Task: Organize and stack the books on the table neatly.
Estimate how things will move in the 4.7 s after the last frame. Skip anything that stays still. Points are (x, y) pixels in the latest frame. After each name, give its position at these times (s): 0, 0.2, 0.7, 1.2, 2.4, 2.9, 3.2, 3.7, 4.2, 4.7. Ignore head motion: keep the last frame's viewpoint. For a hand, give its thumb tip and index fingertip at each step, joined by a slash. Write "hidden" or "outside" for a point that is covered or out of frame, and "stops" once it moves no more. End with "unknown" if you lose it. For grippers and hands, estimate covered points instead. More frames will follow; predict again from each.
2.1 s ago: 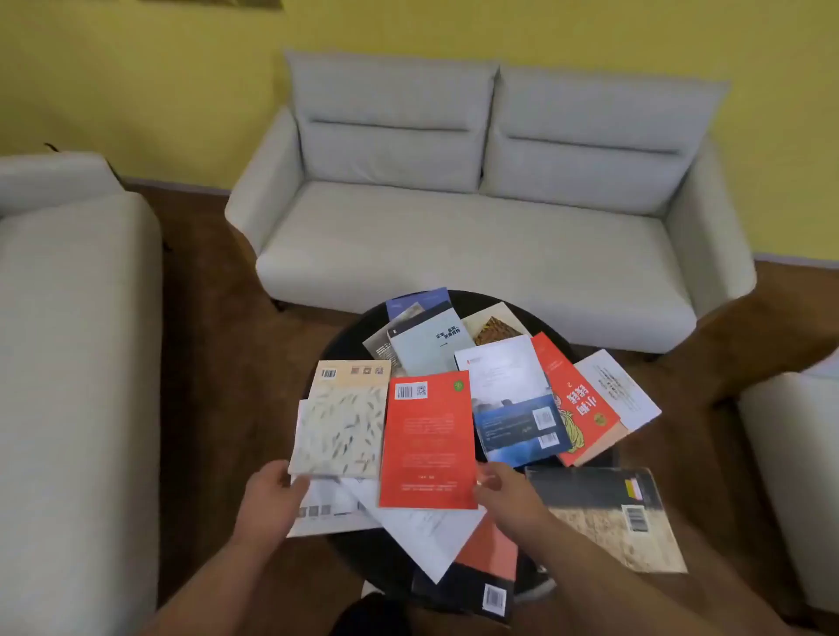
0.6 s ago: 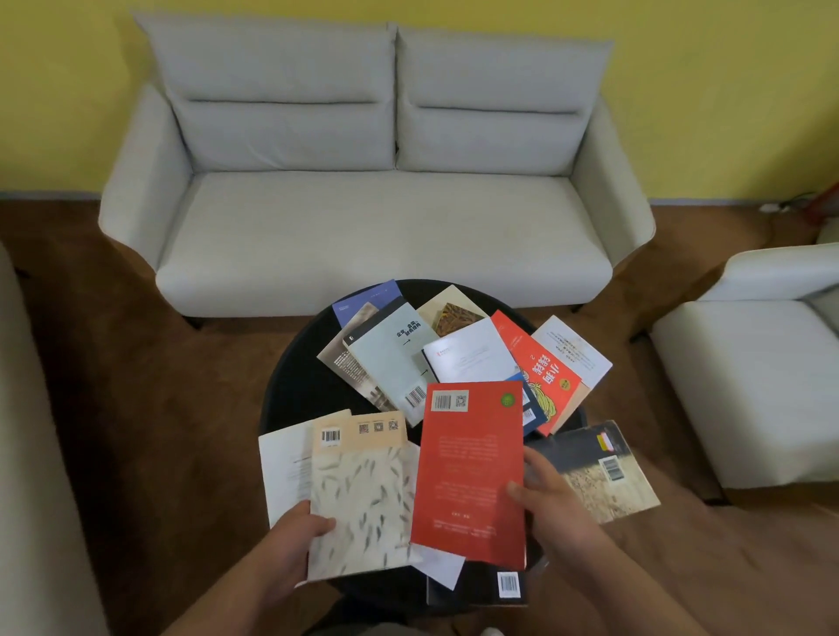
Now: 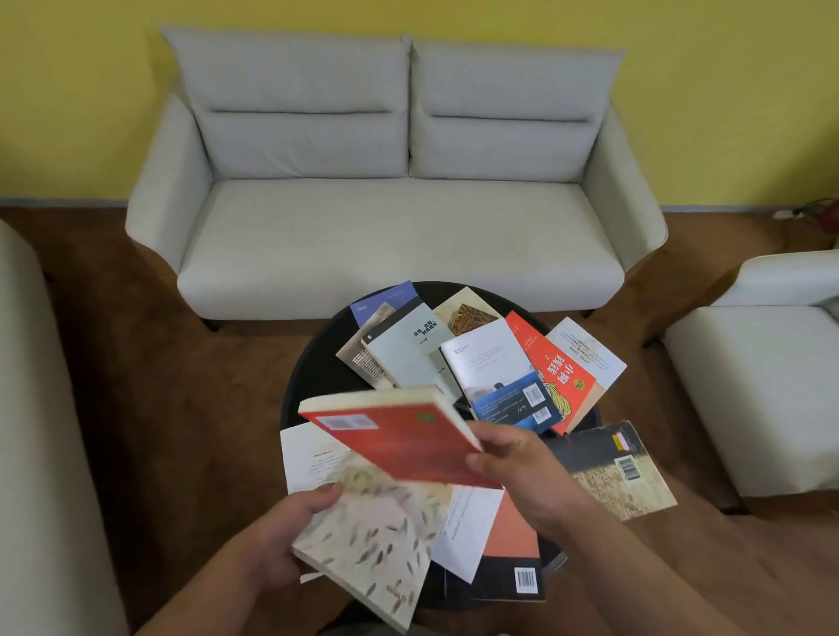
red book with cartoon dog: (400, 437) (398, 471) (404, 496) (429, 487) (697, 508) (647, 482) (636, 502) (671, 516) (669, 509) (659, 515)
cream book with leaf pattern: (374, 538) (378, 536) (360, 437) (378, 406) (780, 581) (764, 584) (755, 586) (741, 588) (723, 598) (704, 598)
tan book with black band: (610, 472) (610, 472) (610, 472) (610, 472) (571, 471) (574, 486) (574, 486) (573, 512) (585, 473) hidden
left hand: (345, 495)/(358, 501) (350, 474)/(375, 487) (362, 503)/(372, 485) (402, 452)/(394, 449) (578, 510)/(570, 508) (588, 562)/(598, 562) (596, 531)/(606, 540) (585, 522)/(594, 526) (572, 489)/(604, 497) (577, 477)/(594, 493)
right hand: (467, 460)/(439, 433) (458, 484)/(436, 472) (476, 489)/(442, 472) (462, 451)/(461, 434) (660, 479)/(656, 463) (612, 459)/(602, 447) (595, 466)/(587, 458) (632, 469)/(623, 476) (650, 471)/(630, 467) (639, 486)/(626, 472)

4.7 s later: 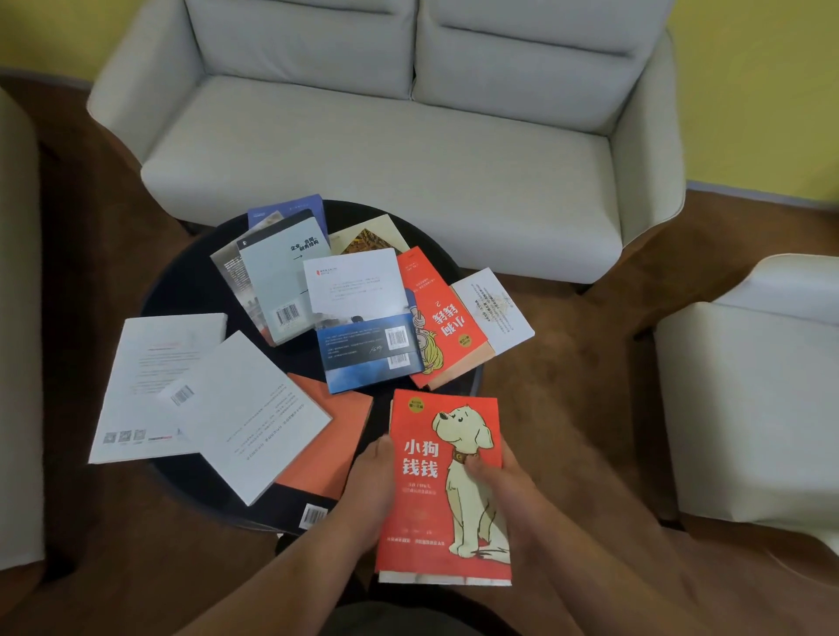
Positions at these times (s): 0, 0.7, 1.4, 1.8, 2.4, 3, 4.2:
red book with cartoon dog: (444, 484) (432, 476) (408, 472) (410, 474) (414, 495) stops
cream book with leaf pattern: (443, 580) (414, 572) (382, 564) (380, 563) (370, 559) (370, 559) hidden
white book with lines of text: (244, 417) (241, 416) (251, 430) (235, 422) (226, 413) (219, 411) (373, 458)
blue and white book To Live: (363, 320) (363, 320) (363, 320) (363, 320) (362, 313) (355, 303) (513, 436)
left hand: (392, 427)/(414, 450) (254, 452)/(240, 466) (256, 474)/(237, 474) (234, 457)/(235, 447) (213, 450)/(213, 428) (199, 455)/(204, 428) (363, 486)/(352, 438)
right hand: (465, 455)/(464, 438) (440, 462)/(440, 445) (417, 449)/(428, 442) (440, 408)/(454, 406) (377, 333)/(399, 319) (371, 309)/(380, 298) (530, 440)/(535, 420)

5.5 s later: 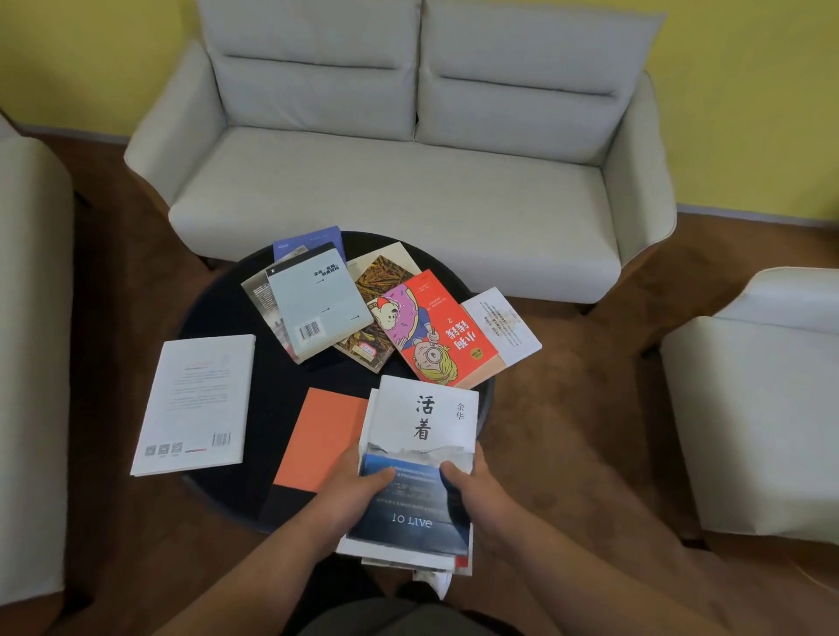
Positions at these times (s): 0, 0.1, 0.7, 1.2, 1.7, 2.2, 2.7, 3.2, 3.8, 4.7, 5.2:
white book with lines of text: (387, 555) (421, 565) (420, 563) (404, 561) (366, 526) (333, 520) (319, 514) stops
blue and white book To Live: (418, 464) (425, 471) (415, 467) (391, 459) (332, 427) (307, 418) (259, 445) (259, 445) (259, 445) hidden hidden
orange book with black band: (319, 449) (319, 449) (317, 459) (288, 444) (191, 398) (158, 377) (205, 383) (228, 377) (386, 405) (359, 385) (233, 391)
white book with QR codes: (195, 403) (195, 403) (195, 403) (195, 403) (195, 403) (195, 403) (195, 403) (196, 399) (252, 402) (268, 382) (268, 382)
left hand: (396, 467)/(389, 448) (407, 486)/(400, 461) (280, 489)/(256, 487) (291, 462)/(289, 460) (194, 424)/(194, 424) (173, 409)/(186, 409) (195, 398)/(204, 415) (159, 416)/(161, 417) (207, 427)/(218, 413) (339, 388)/(358, 387) (256, 366)/(317, 373)
right hand: (439, 461)/(448, 443) (444, 469)/(452, 446) (437, 461)/(437, 462) (421, 453)/(425, 455) (370, 416)/(375, 424) (352, 411)/(382, 399) (295, 404)/(302, 394) (321, 395)/(324, 383) (452, 403)/(453, 399) (404, 379)/(416, 359) (316, 391)/(303, 378)

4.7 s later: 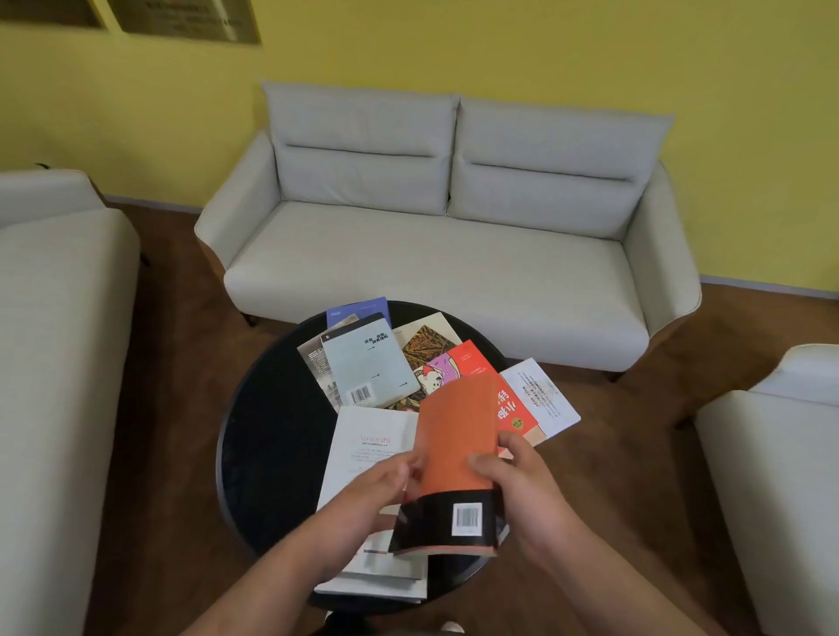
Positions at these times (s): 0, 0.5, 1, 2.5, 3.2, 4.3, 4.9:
orange book with black band: (452, 466) (374, 471) (399, 466) (379, 507) (376, 501) (379, 501) (389, 504)
white book with QR codes: (367, 472) (367, 472) (367, 472) (367, 472) (379, 415) (369, 414) (401, 386)
red book with cartoon girl: (481, 382) (481, 382) (481, 382) (481, 382) (481, 382) (481, 382) (469, 397)
left hand: (412, 461)/(424, 460) (346, 439)/(388, 445) (359, 478)/(372, 479) (346, 484)/(334, 480) (334, 425)/(373, 446) (351, 504)/(352, 506) (409, 448)/(395, 420)
right hand: (466, 454)/(475, 435) (393, 464)/(384, 451) (446, 461)/(440, 456) (420, 492)/(432, 488) (436, 437)/(400, 456) (405, 495)/(409, 501) (472, 405)/(476, 403)

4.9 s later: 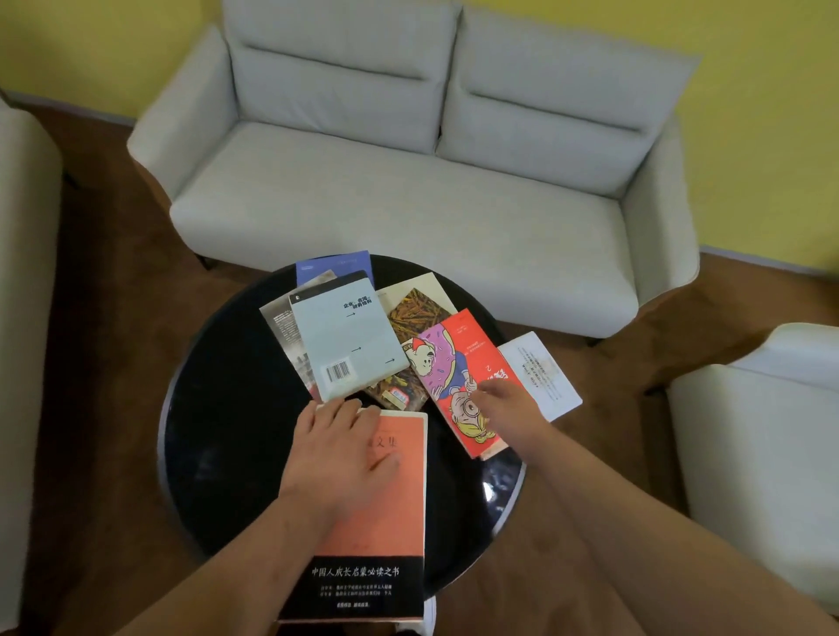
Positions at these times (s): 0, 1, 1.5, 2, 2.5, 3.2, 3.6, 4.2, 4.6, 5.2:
pale blue book with black strip: (347, 336) (353, 331) (348, 296) (359, 553) (349, 611) hidden hidden hidden hidden hidden
red book with cartoon girl: (467, 380) (467, 385) (487, 385) (531, 443) (534, 493) (485, 512) (420, 531) (353, 538) (353, 527) (360, 512)
left hand: (398, 447)/(379, 407) (352, 354)/(313, 362) (327, 311)/(318, 287) (305, 508)/(308, 473) (311, 518)/(305, 511) (361, 459)/(330, 387) (364, 474)/(358, 463) (319, 543)/(289, 491) (318, 477)/(322, 452) (310, 478)/(348, 521)
right hand: (469, 388)/(473, 385) (479, 395)/(498, 386) (495, 394)/(498, 384) (542, 451)/(543, 442) (545, 509)/(553, 491) (533, 492)/(547, 479) (502, 378)/(518, 351) (398, 536)/(430, 499) (395, 482)/(405, 462) (403, 502)/(375, 521)

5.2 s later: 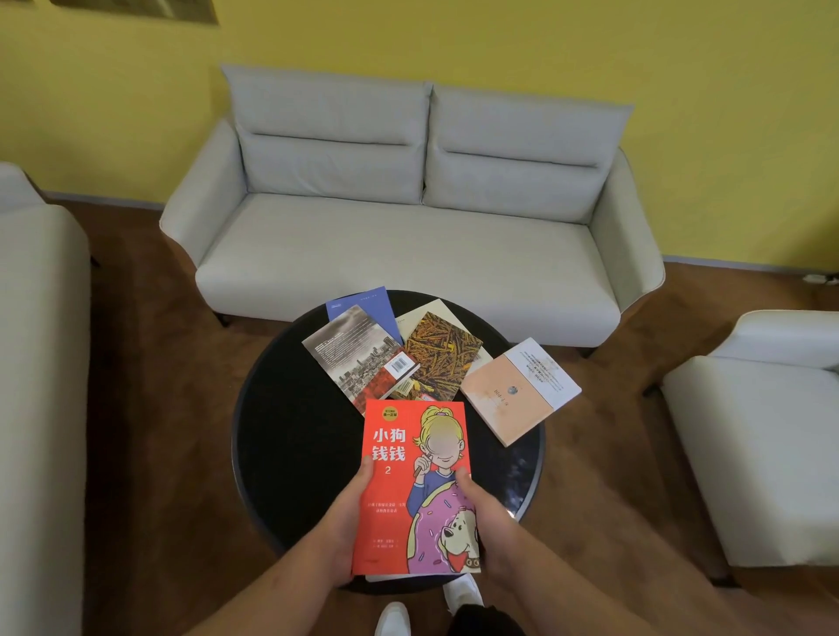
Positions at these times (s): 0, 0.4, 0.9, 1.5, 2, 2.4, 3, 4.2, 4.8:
gray and red cityscape book: (359, 358) (359, 358) (359, 358) (359, 352) (350, 325) (400, 462) (401, 481) (416, 498) (416, 498)
brown book with golden straw pattern: (435, 357) (435, 357) (435, 357) (436, 356) (497, 328) (547, 354) (491, 471) (480, 415) (420, 454)
left hand: (376, 457)/(408, 492) (391, 452)/(383, 449) (340, 397)/(340, 410) (350, 370)/(352, 368) (315, 341)/(328, 325) (363, 472)/(378, 457) (381, 486)/(399, 457) (433, 436)/(441, 413) (360, 407)/(422, 433)
right hand: (450, 469)/(429, 494) (447, 463)/(463, 456) (477, 396)/(474, 408) (440, 373)/(440, 378) (520, 337)/(516, 322) (577, 368)/(581, 332) (526, 504)/(511, 496) (485, 409)/(494, 390) (460, 430)/(453, 429)

